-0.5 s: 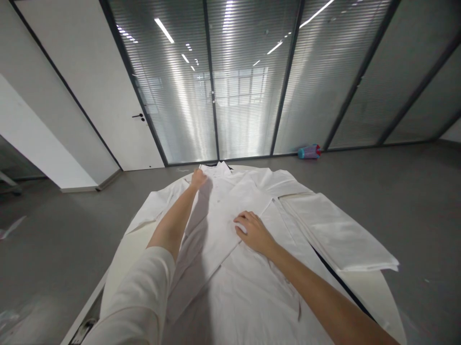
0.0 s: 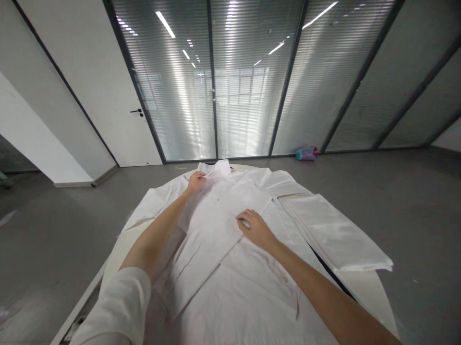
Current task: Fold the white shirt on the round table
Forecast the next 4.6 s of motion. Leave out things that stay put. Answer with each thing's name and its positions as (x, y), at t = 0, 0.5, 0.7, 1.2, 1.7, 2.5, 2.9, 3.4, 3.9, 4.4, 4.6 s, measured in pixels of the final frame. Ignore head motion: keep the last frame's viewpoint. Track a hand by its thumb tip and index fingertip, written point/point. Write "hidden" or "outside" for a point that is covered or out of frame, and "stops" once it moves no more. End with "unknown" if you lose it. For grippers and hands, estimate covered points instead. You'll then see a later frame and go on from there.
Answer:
white long-sleeved shirt: (223, 244) (221, 246) (220, 245) (220, 244) (220, 244) (220, 244) (225, 254) (221, 248) (216, 250) (208, 253) (207, 253)
left hand: (204, 179)/(207, 176) (199, 189)/(205, 187) (198, 188)/(202, 186) (212, 188)/(212, 181) (214, 191)/(213, 182) (262, 278)/(266, 270) (308, 291)/(338, 280) (282, 315)/(279, 310) (275, 319)/(268, 316) outside/(237, 331) outside/(235, 333)
right hand: (239, 221)/(235, 220) (230, 181)/(229, 174) (232, 183)/(230, 177) (214, 186)/(220, 178) (230, 184)/(231, 181) (299, 261)/(301, 264) (333, 313)/(341, 318) (263, 186)/(267, 192) (248, 180)/(253, 178) (222, 182)/(224, 181) (222, 181)/(226, 179)

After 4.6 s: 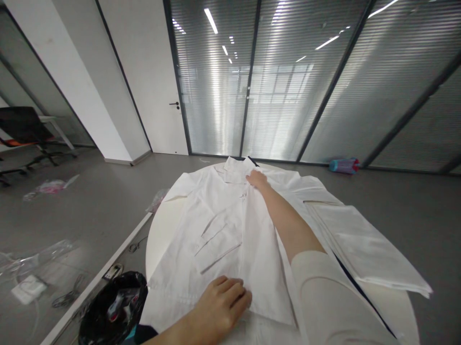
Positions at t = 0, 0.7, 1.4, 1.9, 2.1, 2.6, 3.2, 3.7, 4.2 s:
white long-sleeved shirt: (229, 235) (229, 234) (231, 233) (231, 233) (226, 236) (228, 231) (240, 232) (245, 234) (247, 234)
left hand: (249, 307)/(252, 296) (257, 301)/(249, 295) outside/(307, 295) (181, 210)/(188, 220) (164, 206)/(168, 212) (182, 180)/(184, 183) (220, 172)/(219, 173) (237, 177)/(236, 175) (239, 174)/(241, 175)
right hand: (248, 177)/(251, 176) (246, 169)/(245, 172) (235, 177)/(242, 172) (175, 262)/(166, 263) (168, 268)/(161, 269) (168, 256)/(171, 256) (225, 278)/(221, 281) (243, 302)/(237, 302) (236, 318)/(241, 312)

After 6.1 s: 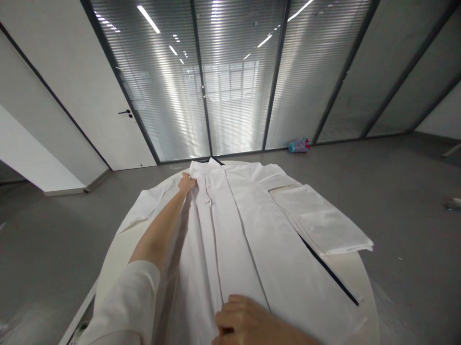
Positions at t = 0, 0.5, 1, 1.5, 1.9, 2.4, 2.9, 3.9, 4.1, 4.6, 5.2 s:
white long-sleeved shirt: (219, 244) (220, 244) (221, 243) (219, 244) (219, 243) (221, 246) (220, 246) (214, 254) (213, 254) (211, 256) (219, 303)
left hand: (196, 180)/(193, 177) (211, 194)/(208, 198) (219, 197)/(221, 193) (212, 188)/(210, 180) (213, 181)/(208, 174) (227, 191)/(229, 187) (215, 189)/(217, 183) (159, 327)/(187, 318) (162, 336)/(183, 328) (155, 342)/(185, 332) outside
right hand: outside outside outside outside outside outside outside (240, 296)/(231, 297) (266, 292)/(244, 291) (277, 307)/(258, 312) outside

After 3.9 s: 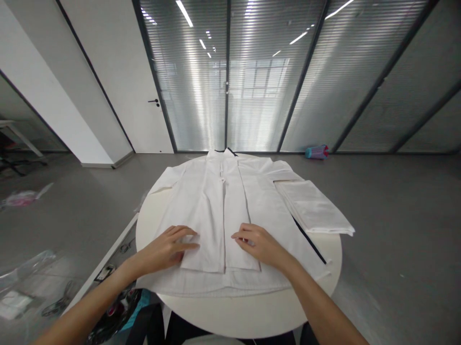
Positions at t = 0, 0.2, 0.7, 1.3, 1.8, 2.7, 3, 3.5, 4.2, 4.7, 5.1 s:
white long-sleeved shirt: (223, 213) (222, 213) (220, 213) (222, 240) (222, 238) (224, 213) stops
left hand: (180, 249)/(199, 247) (181, 254)/(196, 254) (179, 254)/(198, 253) (180, 313)/(204, 299) (176, 285)/(203, 277) (201, 218)/(199, 213) (197, 227)/(191, 206) (196, 235)/(198, 218) (193, 244)/(197, 229) (202, 235)/(202, 212) (210, 223)/(210, 211)
right hand: (238, 239)/(231, 240) (257, 243)/(241, 240) (263, 251)/(249, 252) (275, 296)/(258, 296) (272, 278)/(254, 277) (254, 219)/(251, 222) (258, 216)/(254, 218) (255, 229)/(261, 211) (259, 236)/(258, 223) (255, 230)/(257, 218) (246, 222)/(245, 214)

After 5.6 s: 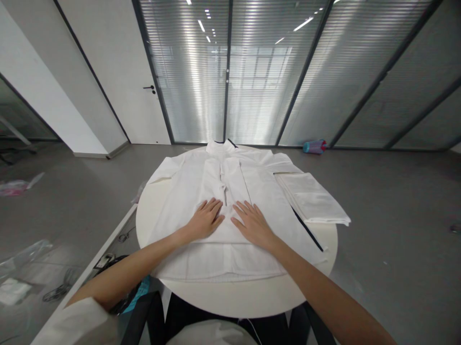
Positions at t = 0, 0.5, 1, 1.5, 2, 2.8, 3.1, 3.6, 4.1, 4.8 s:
left hand: (223, 216)/(223, 204) (229, 227)/(232, 208) (212, 209)/(205, 206) (209, 199)/(208, 194) (221, 226)/(225, 209) (238, 203)/(235, 188) (223, 172)/(226, 168) (211, 166)/(212, 163) (212, 163)/(214, 159) (217, 188)/(215, 189)
right hand: (232, 218)/(233, 206) (231, 218)/(233, 206) (248, 208)/(251, 208) (251, 201)/(251, 197) (226, 227)/(228, 208) (232, 161)/(228, 157) (227, 165)/(228, 161) (232, 168)/(229, 163) (236, 162)/(235, 159) (238, 194)/(234, 192)

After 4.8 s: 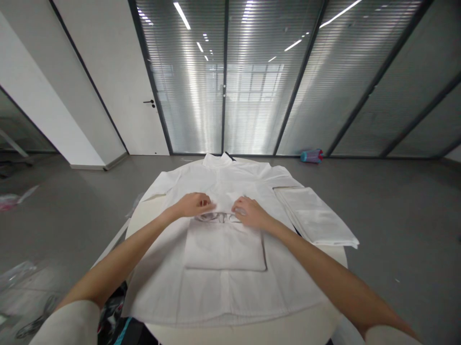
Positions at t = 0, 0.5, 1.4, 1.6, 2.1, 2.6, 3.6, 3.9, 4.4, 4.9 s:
white long-sleeved shirt: (225, 235) (225, 234) (225, 245) (225, 248) (223, 247) (223, 244) (307, 212) (322, 210) (317, 210) (317, 215)
left hand: (213, 207)/(211, 207) (218, 202)/(219, 194) (199, 253)/(206, 252) (204, 269)/(210, 259) (224, 259)/(225, 227) (195, 229)/(191, 221) (276, 189)/(272, 181) (300, 184)/(293, 181) (293, 187)/(293, 182) (320, 203)/(318, 195)
right hand: (235, 212)/(231, 210) (226, 204)/(226, 194) (254, 252)/(247, 255) (250, 269)/(245, 265) (218, 258)/(222, 226) (244, 232)/(251, 225) (330, 227)/(330, 221) (341, 223)/(346, 225) (342, 221)/(349, 221) (306, 218)/(320, 206)

